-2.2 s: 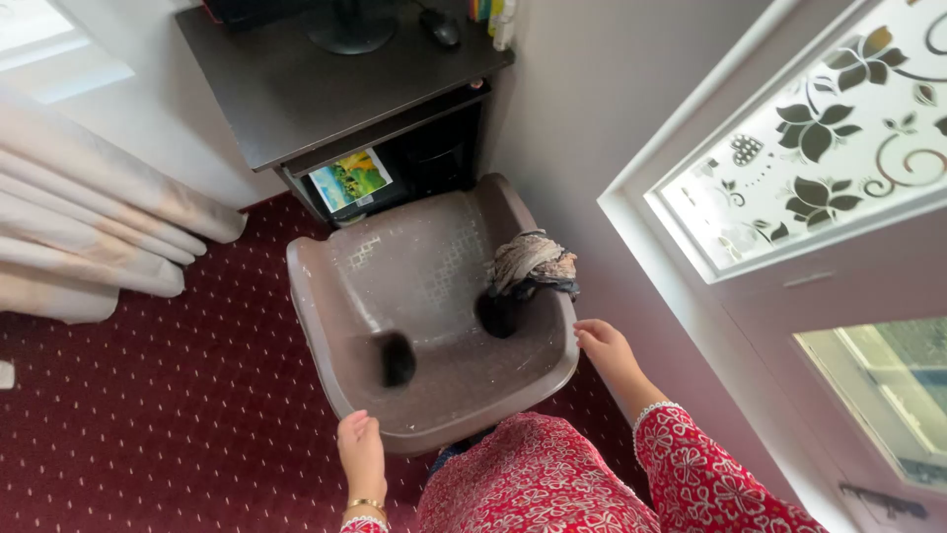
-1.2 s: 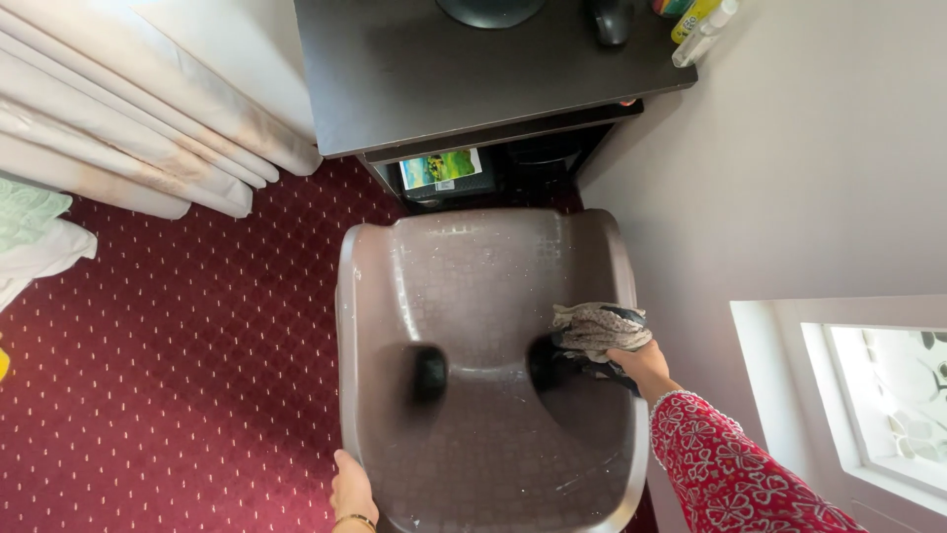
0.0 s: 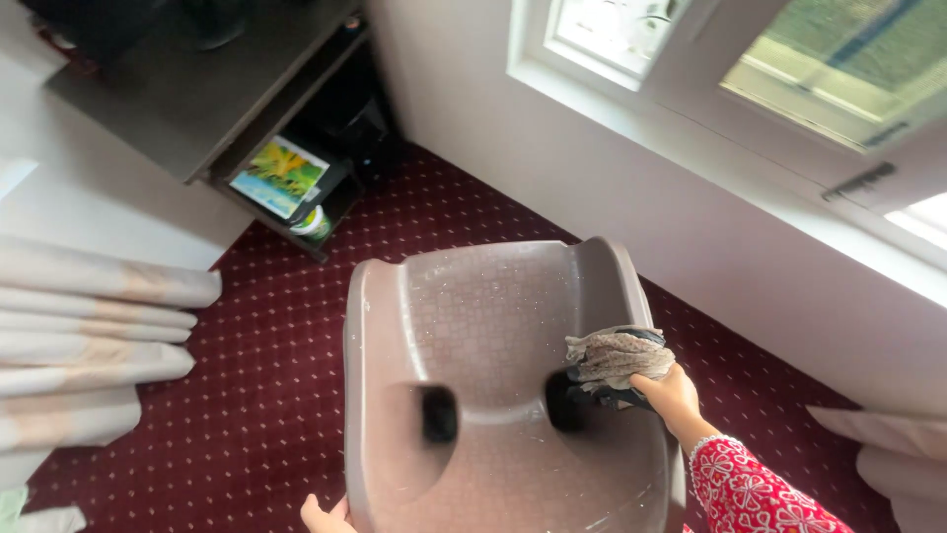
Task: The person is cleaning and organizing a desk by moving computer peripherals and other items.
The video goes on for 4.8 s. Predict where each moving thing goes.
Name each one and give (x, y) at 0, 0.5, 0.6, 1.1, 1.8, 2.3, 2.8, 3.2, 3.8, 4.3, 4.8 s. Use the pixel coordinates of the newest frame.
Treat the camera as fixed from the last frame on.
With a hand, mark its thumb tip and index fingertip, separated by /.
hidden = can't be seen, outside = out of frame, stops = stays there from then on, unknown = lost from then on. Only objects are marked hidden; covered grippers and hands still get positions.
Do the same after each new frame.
brown plastic chair: (503, 400) (574, 393) (586, 388) (600, 387) (600, 398) stops
crumpled beige and black cloth: (618, 363) (700, 422) (708, 424) (706, 433) (753, 434) (664, 378) (581, 344) (581, 239) (566, 267) (562, 258) (552, 247)
left hand: (303, 483)/(351, 476) (400, 357)/(424, 372) (418, 340)/(443, 357) (460, 329)/(465, 349) (450, 380)/(440, 372) (406, 389)/(407, 377) (251, 386)/(259, 379) (267, 320)/(277, 316) (313, 272)/(317, 277) (311, 214)/(320, 219) (204, 184)/(218, 189)
right hand: (632, 378)/(644, 365) (706, 442)/(717, 437) (710, 446)/(725, 449) (711, 458)/(722, 458) (767, 458)/(771, 443) (714, 403)/(706, 380) (640, 341)/(643, 333) (655, 263)/(657, 250) (593, 314)/(592, 319) (595, 286)/(600, 288) (533, 272)/(543, 269)

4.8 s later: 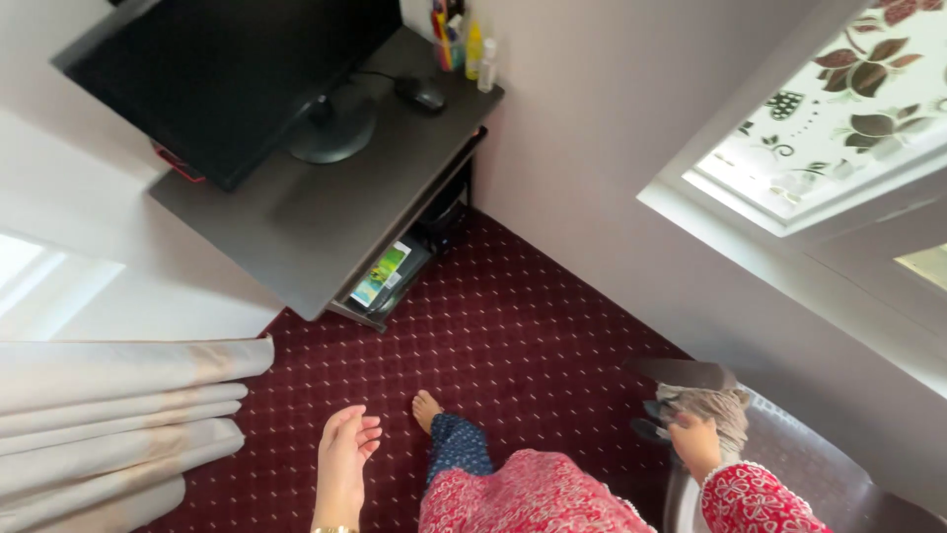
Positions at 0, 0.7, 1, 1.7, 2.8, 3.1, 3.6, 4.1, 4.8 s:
crumpled beige and black cloth: (701, 413) hidden hidden hidden hidden hidden hidden (711, 369) (711, 369)
black computer monitor: (244, 74) (244, 74) (244, 74) (164, 49) (174, 58) (198, 68) (169, 78) (235, 93) (609, 322)
left hand: (355, 414)/(363, 407) (228, 301)/(240, 296) (144, 241)/(166, 236) outside/(8, 182) outside/(26, 188) outside/(63, 214) outside/(24, 245) outside/(18, 175) (375, 142)/(432, 212)
right hand: (670, 425)/(676, 414) (497, 277)/(491, 276) (473, 175)/(475, 174) outside outside outside outside outside/(492, 28) outside/(841, 497)

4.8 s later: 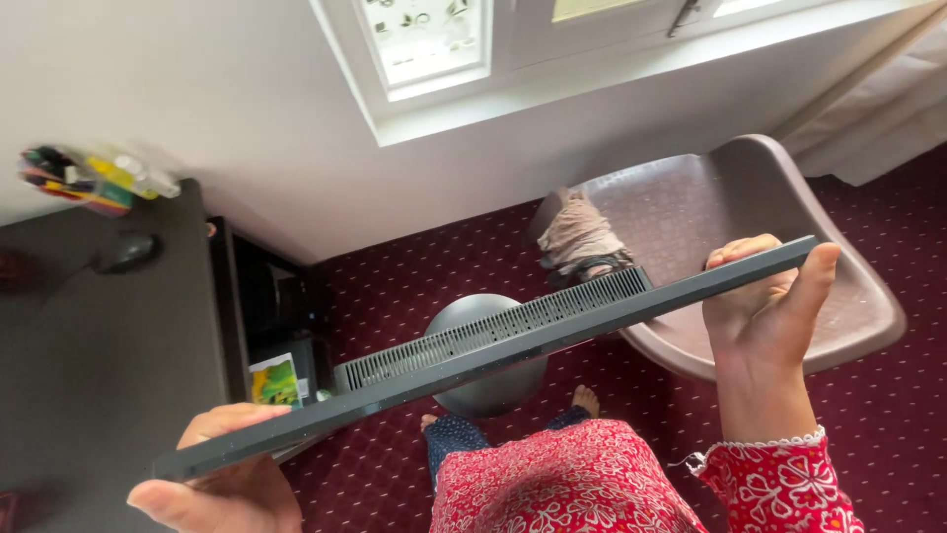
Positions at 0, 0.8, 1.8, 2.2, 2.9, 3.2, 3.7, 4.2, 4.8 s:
black computer monitor: (496, 355) (781, 199) (724, 160) (726, 155) (719, 159) (715, 162) (706, 166) stops
left hand: (128, 494)/(272, 438) (564, 168)/(587, 195) (627, 78)/(639, 88) (651, 62)/(662, 72) (687, 43)/(694, 57) (680, 44)/(693, 54) (664, 36)/(678, 50) (658, 64)/(657, 74) (717, 87)/(690, 91)
right hand: (847, 262)/(743, 279) outside (846, 243)/(833, 246) (825, 246)/(815, 248) (791, 259)/(770, 250) (786, 261)/(762, 253) (772, 270)/(741, 272) (768, 259)/(738, 262) (746, 277)/(734, 279)

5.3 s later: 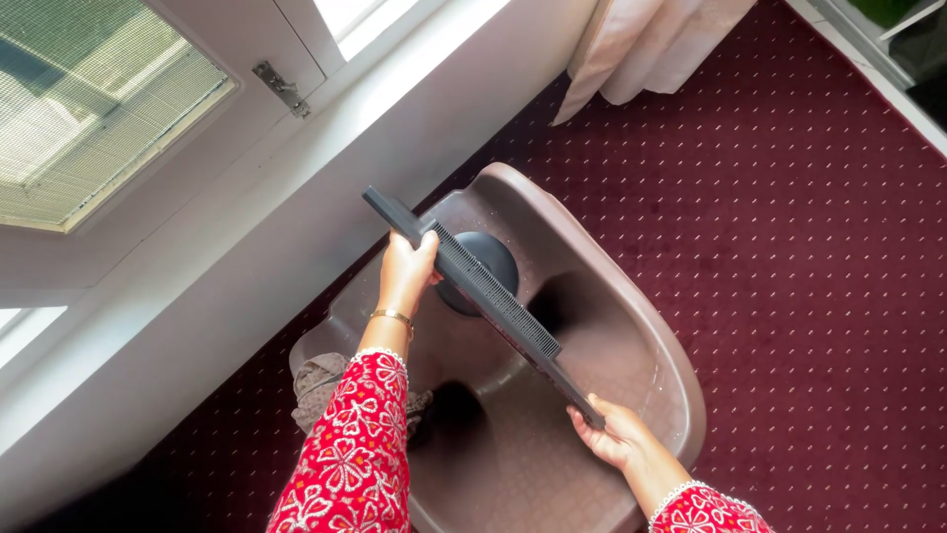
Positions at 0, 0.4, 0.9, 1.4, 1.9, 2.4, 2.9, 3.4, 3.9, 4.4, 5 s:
small clear spray bottle: hidden hidden hidden hidden outside outside outside outside outside outside (126, 523)
left hand: (434, 232)/(420, 230) (443, 236)/(409, 230) (397, 283)/(401, 286) (390, 475)/(402, 469) outside outside outside outside outside outside outside
right hand: (593, 394)/(581, 401) (590, 400)/(577, 405) (620, 397)/(617, 393) (552, 406)/(542, 400) outside outside outside outside outside outside (157, 484)/(165, 461)

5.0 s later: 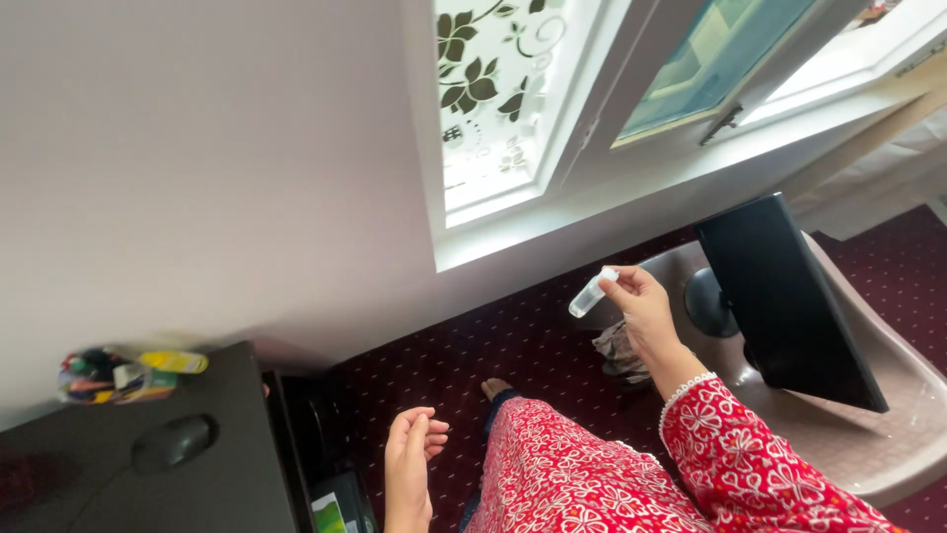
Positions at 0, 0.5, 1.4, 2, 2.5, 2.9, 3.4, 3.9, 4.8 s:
small clear spray bottle: (592, 293) (610, 182) (605, 167) (583, 182) stops
small yellow bottle: (173, 361) (173, 361) (173, 361) (173, 361) (173, 361) (215, 414) (391, 373) (568, 239) (595, 175)
left hand: (420, 417)/(434, 411) (478, 303)/(488, 303) (458, 314)/(469, 311) (317, 423)/(330, 412) (214, 396)/(185, 400) (228, 402)/(211, 406) (411, 383)/(393, 370) (469, 327)/(449, 305) (461, 303)/(447, 292)
right hand: (604, 281)/(604, 270) (611, 181)/(620, 174) (601, 177)/(620, 163) (446, 306)/(442, 306) (448, 375)/(446, 371) (507, 385)/(503, 382) (411, 386)/(404, 356) (567, 245)/(574, 231) (585, 184)/(603, 173)

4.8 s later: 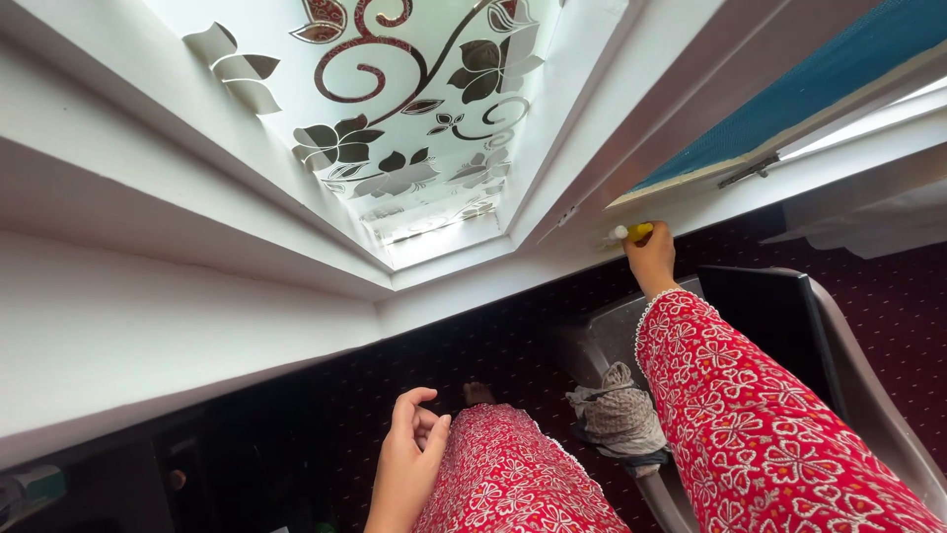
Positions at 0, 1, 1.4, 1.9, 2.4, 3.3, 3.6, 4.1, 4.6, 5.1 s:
clear cup of pens: (30, 492) (30, 492) (30, 492) outside outside (559, 350) (598, 263) (578, 250) stops
left hand: (445, 418)/(432, 395) (297, 486)/(298, 475) outside (39, 510)/outside outside (415, 473)/(419, 444) (463, 435)/(463, 417) (450, 416)/(451, 402) (417, 407)/(421, 396) (232, 487)/(244, 471)
right hand: (622, 236)/(646, 224) (412, 400)/(410, 389) (322, 484)/(326, 469) (344, 510)/(350, 498) outside/(292, 527) (535, 372)/(556, 348) (566, 272)/(596, 253) (549, 264)/(587, 245) (525, 302)/(545, 289) (333, 411)/(342, 387)

